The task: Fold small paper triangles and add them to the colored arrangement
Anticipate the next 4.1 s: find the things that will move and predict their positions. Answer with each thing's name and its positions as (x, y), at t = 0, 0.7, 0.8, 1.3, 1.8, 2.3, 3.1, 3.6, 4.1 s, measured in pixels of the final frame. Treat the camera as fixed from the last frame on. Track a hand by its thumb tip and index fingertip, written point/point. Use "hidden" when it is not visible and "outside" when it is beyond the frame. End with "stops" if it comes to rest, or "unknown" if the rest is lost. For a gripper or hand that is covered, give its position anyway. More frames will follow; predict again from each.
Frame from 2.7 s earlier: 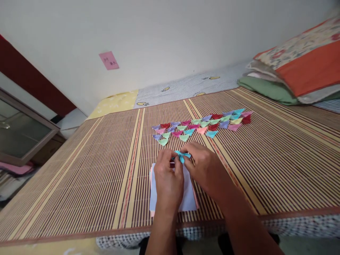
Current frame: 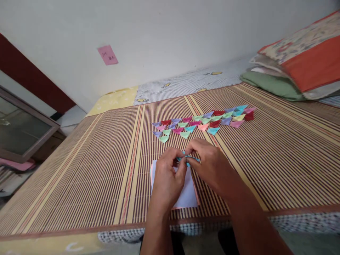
turquoise folded paper triangle: (185, 159) (185, 159) (186, 159) (183, 157) (185, 158) (184, 153) (187, 152) (186, 150) (183, 151)
left hand: (184, 158)/(188, 162) (183, 158)/(185, 162) (184, 158)/(186, 162) (182, 158)/(185, 161) (182, 159)/(187, 160) (181, 155)/(187, 157) (183, 155)/(190, 157) (184, 155)/(191, 157) (177, 153)/(181, 155)
right hand: (191, 155)/(189, 157) (193, 156)/(192, 160) (192, 156)/(190, 161) (191, 155)/(187, 155) (190, 156)/(189, 160) (191, 151)/(187, 154) (191, 153)/(189, 155) (193, 150)/(190, 154) (195, 145)/(191, 147)

